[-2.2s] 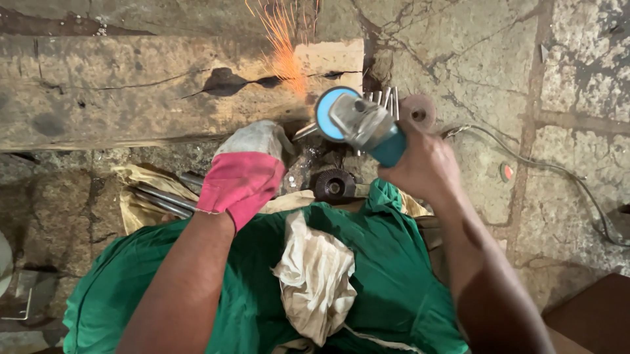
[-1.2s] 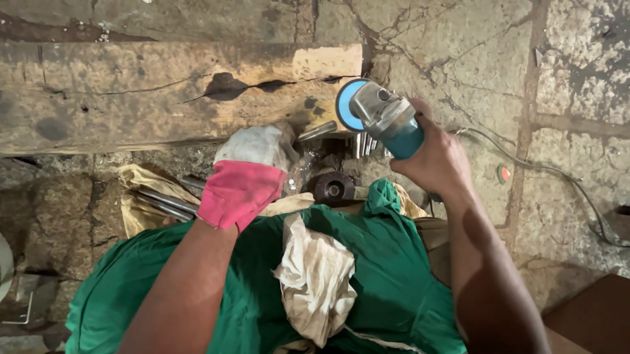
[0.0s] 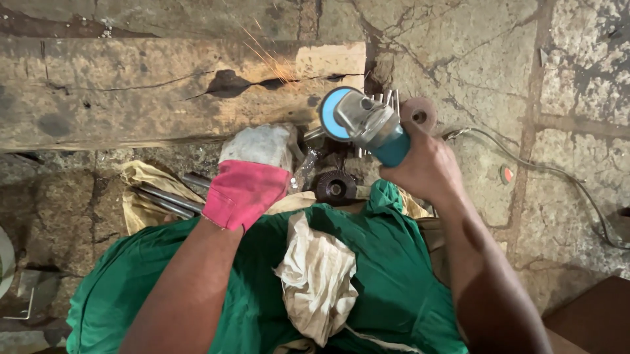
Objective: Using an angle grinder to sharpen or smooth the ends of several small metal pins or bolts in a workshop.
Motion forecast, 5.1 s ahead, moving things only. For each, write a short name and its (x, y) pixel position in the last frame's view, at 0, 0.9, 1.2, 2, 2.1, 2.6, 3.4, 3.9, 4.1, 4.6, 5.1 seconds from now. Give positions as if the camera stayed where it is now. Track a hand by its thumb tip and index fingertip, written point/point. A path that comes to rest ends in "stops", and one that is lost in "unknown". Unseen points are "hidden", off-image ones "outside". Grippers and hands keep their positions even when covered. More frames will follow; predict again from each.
teal angle grinder with blue disc: (371, 125) (368, 120) (385, 112) (375, 119) (380, 118) (367, 124) (367, 126) (393, 113) (389, 115) (378, 116) (376, 114)
left hand: (284, 156)/(286, 144) (247, 133)/(257, 117) (280, 159)/(280, 143) (282, 157)/(284, 142) (283, 156)/(284, 147) (277, 168)/(281, 142) (284, 158)/(286, 149) (281, 157)/(282, 143) (283, 161)/(280, 143) (284, 160)/(285, 138) (292, 150)/(291, 140)
right hand: (385, 174)/(405, 123) (382, 165)/(401, 120) (397, 161)/(415, 112) (389, 168)/(410, 119) (391, 166)/(411, 121) (384, 171)/(400, 123) (384, 172)/(400, 125) (401, 161)/(426, 116) (399, 163)/(424, 117) (388, 165)/(411, 117) (386, 161)/(408, 111)

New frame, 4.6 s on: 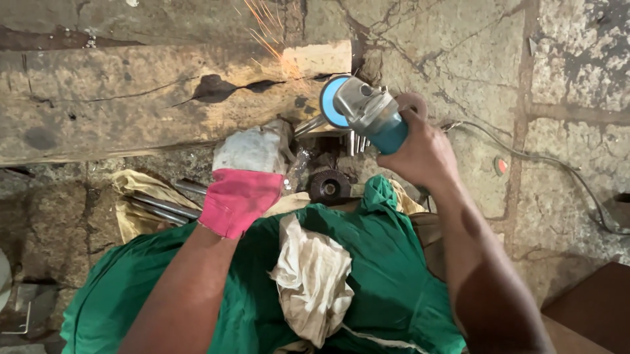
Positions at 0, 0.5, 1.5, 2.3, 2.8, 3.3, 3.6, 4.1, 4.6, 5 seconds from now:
teal angle grinder with blue disc: (370, 112) (368, 110) (352, 118) (377, 109) (357, 120) (364, 117) (354, 118) (381, 107) (371, 111) (351, 116)
left hand: (276, 161)/(276, 139) (283, 151)/(282, 141) (276, 158)/(278, 143) (276, 162)/(276, 140) (270, 162)/(273, 141) (276, 155)/(276, 147) (282, 154)/(284, 147) (276, 153)/(275, 145) (282, 142)/(281, 139) (280, 148)/(279, 138)
right hand: (382, 162)/(404, 112) (379, 158)/(401, 106) (367, 164)/(383, 118) (388, 158)/(410, 109) (375, 167)/(389, 122) (379, 165)/(397, 118) (369, 164)/(389, 116) (391, 155)/(415, 105) (385, 158)/(404, 110) (366, 163)/(382, 116)

